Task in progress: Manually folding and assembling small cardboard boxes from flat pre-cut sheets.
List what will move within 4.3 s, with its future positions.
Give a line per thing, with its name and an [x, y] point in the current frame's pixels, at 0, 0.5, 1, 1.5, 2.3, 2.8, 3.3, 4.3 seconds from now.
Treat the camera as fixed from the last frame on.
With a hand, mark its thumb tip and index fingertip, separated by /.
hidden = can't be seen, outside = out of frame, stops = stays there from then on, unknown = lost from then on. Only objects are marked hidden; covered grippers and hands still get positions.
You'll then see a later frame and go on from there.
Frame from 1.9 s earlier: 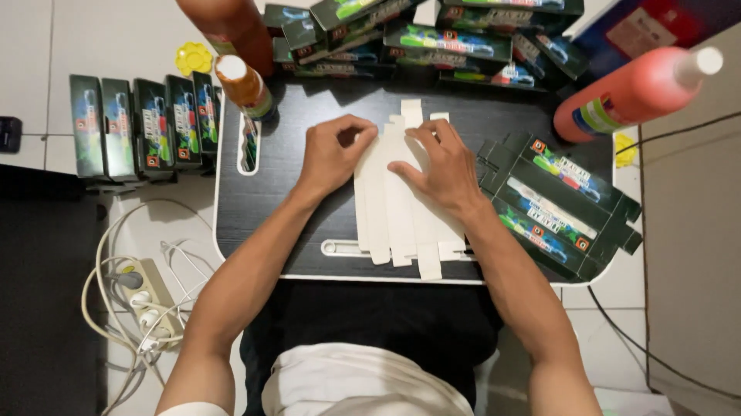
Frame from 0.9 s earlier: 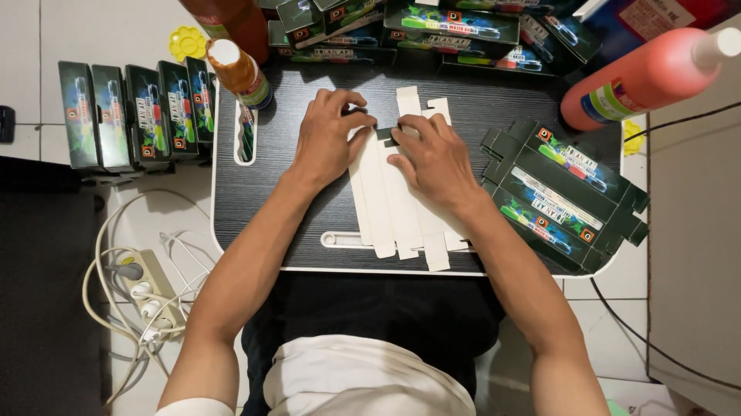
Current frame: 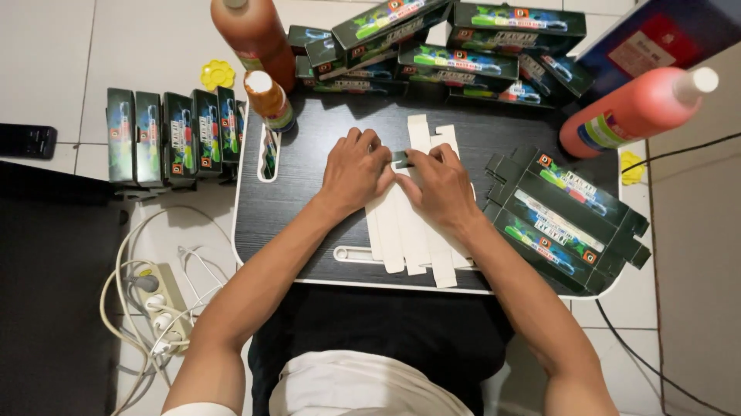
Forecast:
flat die-cut cardboard box sheet, white inside and dark printed outside: [417, 206] [416, 206] [413, 207] [407, 201] [401, 209] stops
left hand: [386, 161]/[383, 162] [387, 164]/[380, 164] [392, 159]/[390, 153] [382, 141]/[383, 119] [394, 159]/[399, 140] [390, 159]/[399, 150] [406, 189]/[402, 169] [412, 189]/[398, 168]
right hand: [400, 175]/[406, 157] [400, 176]/[405, 160] [412, 170]/[414, 154] [422, 159]/[447, 117] [419, 152]/[424, 151] [425, 147]/[427, 150] [426, 153]/[424, 149] [426, 163]/[417, 159]

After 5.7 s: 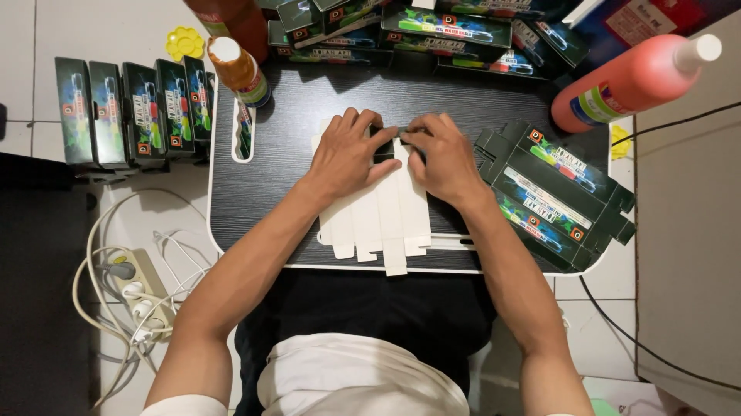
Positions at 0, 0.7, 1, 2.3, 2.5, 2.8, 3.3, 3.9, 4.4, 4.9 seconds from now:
flat die-cut cardboard box sheet, white inside and dark printed outside: [375, 187] [377, 187] [376, 188] [376, 196] [378, 195] [380, 198] [379, 199] [383, 204] [440, 119] [400, 172]
left hand: [400, 158]/[396, 131] [400, 159]/[394, 133] [399, 160]/[393, 133] [388, 133]/[389, 120] [387, 127]/[385, 129] [389, 129]/[388, 125] [391, 132]/[391, 125] [391, 127]/[389, 128] [361, 121]/[338, 74] [362, 123]/[356, 118]
right hand: [412, 150]/[401, 142] [419, 144]/[419, 139] [416, 143]/[412, 137] [398, 130]/[399, 128] [397, 132]/[400, 130] [395, 131]/[400, 130] [396, 132]/[396, 129] [390, 143]/[391, 134] [537, 101]/[552, 90] [529, 102]/[443, 106]

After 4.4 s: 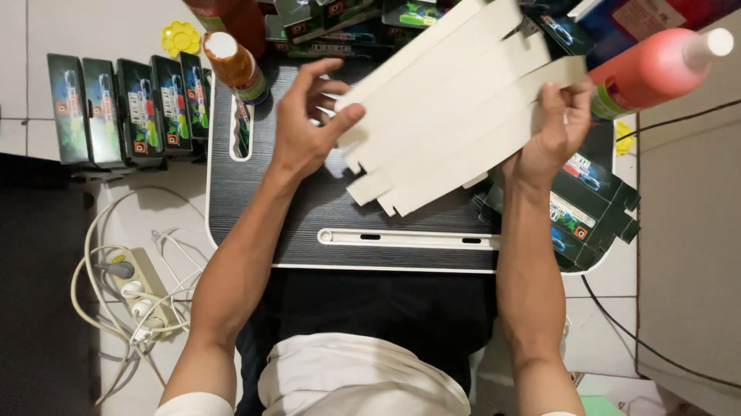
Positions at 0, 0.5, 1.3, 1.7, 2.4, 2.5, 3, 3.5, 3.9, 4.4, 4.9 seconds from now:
flat die-cut cardboard box sheet, white inside and dark printed outside: [446, 110] [405, 165] [379, 182] [380, 193] [385, 194] [387, 193] [391, 195] [394, 191] [392, 194] [400, 185] [404, 188]
left hand: [365, 113]/[341, 64] [366, 114]/[360, 110] [398, 115]/[401, 110] [404, 125]/[393, 128] [400, 130]/[389, 133] [400, 129]/[389, 130] [397, 118]/[396, 109] [402, 121]/[396, 118] [403, 124]/[395, 123] [398, 130]/[399, 105] [392, 131]/[388, 128]
right hand: [547, 91]/[563, 80] [539, 92]/[449, 96] [413, 132]/[415, 119] [408, 130]/[410, 127] [409, 122]/[409, 124] [412, 120]/[409, 119] [405, 128]/[407, 116] [409, 123]/[427, 108] [411, 124]/[417, 109] [430, 114]/[434, 97] [429, 120]/[434, 98]

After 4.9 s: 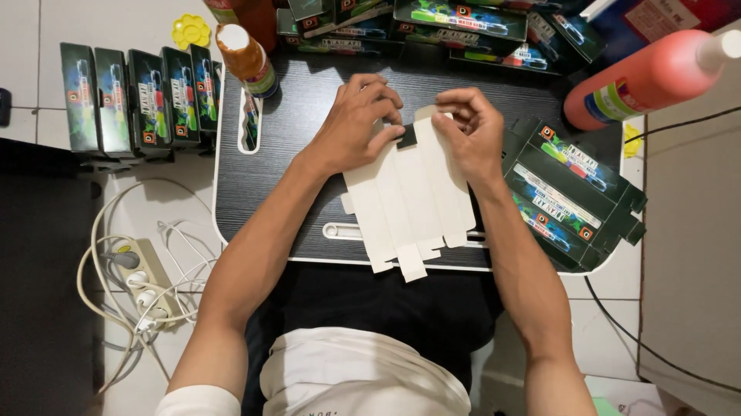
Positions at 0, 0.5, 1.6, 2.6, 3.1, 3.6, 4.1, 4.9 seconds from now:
left hand: [397, 131]/[393, 129] [405, 140]/[396, 139] [403, 143]/[392, 142] [403, 139]/[403, 97] [401, 136]/[400, 96] [404, 156]/[399, 127] [400, 139]/[386, 127] [392, 137]/[383, 120]
right hand: [434, 121]/[440, 100] [415, 137]/[424, 114] [417, 137]/[433, 116] [418, 132]/[428, 109] [426, 123]/[433, 101] [432, 121]/[443, 98] [421, 130]/[435, 102] [419, 129]/[433, 104]

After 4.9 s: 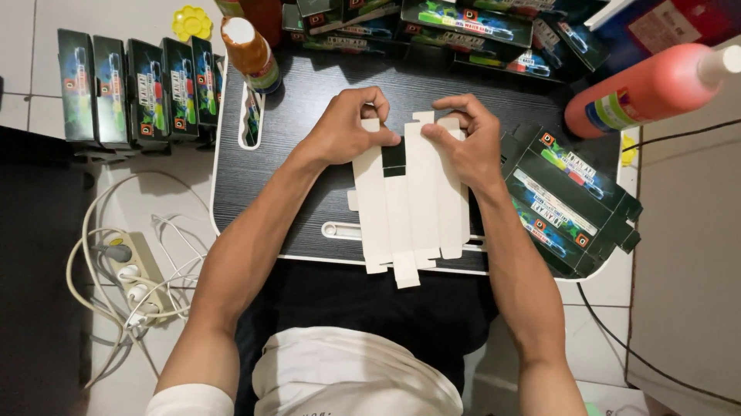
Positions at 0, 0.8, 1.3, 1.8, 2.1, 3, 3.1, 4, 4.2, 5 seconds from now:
flat die-cut cardboard box sheet, white inside and dark printed outside: [410, 194] [411, 181] [406, 191] [414, 197] [416, 196] [417, 185] [417, 184] [421, 187] [423, 185] [426, 193]
left hand: [394, 137]/[385, 119] [406, 153]/[402, 99] [398, 125]/[402, 112] [413, 134]/[405, 120] [402, 121]/[408, 110] [409, 122]/[410, 109] [410, 122]/[409, 114] [399, 131]/[404, 110] [406, 149]/[408, 131] [403, 133]/[402, 138]
right hand: [420, 130]/[435, 105] [433, 123]/[446, 103] [420, 122]/[426, 106] [422, 129]/[419, 116] [410, 129]/[417, 117] [421, 125]/[425, 120] [421, 125]/[426, 118] [428, 115]/[439, 110] stops

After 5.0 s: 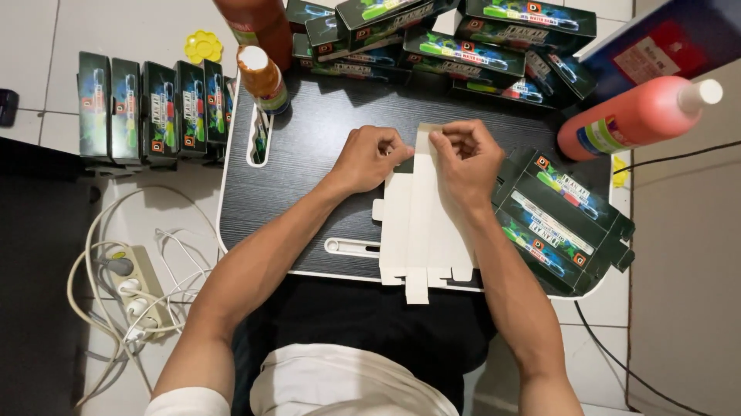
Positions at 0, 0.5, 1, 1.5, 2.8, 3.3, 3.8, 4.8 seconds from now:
flat die-cut cardboard box sheet, white inside and dark printed outside: [428, 210] [423, 207] [405, 198] [410, 162] [454, 150] [408, 176] [403, 179] [399, 172]
left hand: [407, 153]/[406, 158] [403, 148]/[411, 143] [393, 122]/[389, 133] [387, 120]/[378, 118] [417, 205]/[427, 192] [392, 146]/[397, 123] [381, 132]/[386, 128] [399, 146]/[399, 132]
right hand: [432, 133]/[440, 130] [439, 131]/[448, 128] [442, 128]/[467, 107] [456, 126]/[469, 119] [536, 119]/[492, 121] [440, 152]/[446, 135] [439, 148]/[439, 121] [409, 155]/[404, 130]

